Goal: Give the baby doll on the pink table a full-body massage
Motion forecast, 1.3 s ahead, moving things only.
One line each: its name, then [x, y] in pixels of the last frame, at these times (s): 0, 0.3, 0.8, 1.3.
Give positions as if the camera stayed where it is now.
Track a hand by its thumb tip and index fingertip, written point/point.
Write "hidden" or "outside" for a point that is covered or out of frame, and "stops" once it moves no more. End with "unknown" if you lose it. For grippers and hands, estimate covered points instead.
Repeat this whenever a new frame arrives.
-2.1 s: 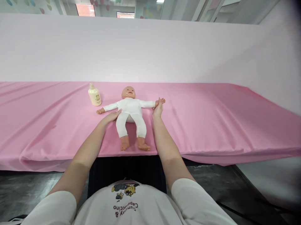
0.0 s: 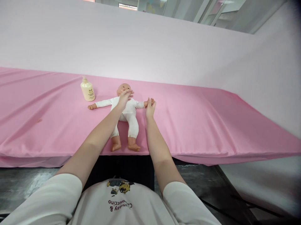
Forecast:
left hand: [130, 93]/[132, 92] [108, 105]/[108, 103] [93, 99]/[95, 99] [98, 100]/[96, 100]
right hand: [150, 99]/[150, 100] [151, 105]/[153, 105] [145, 106]/[156, 100] [144, 106]/[152, 99]

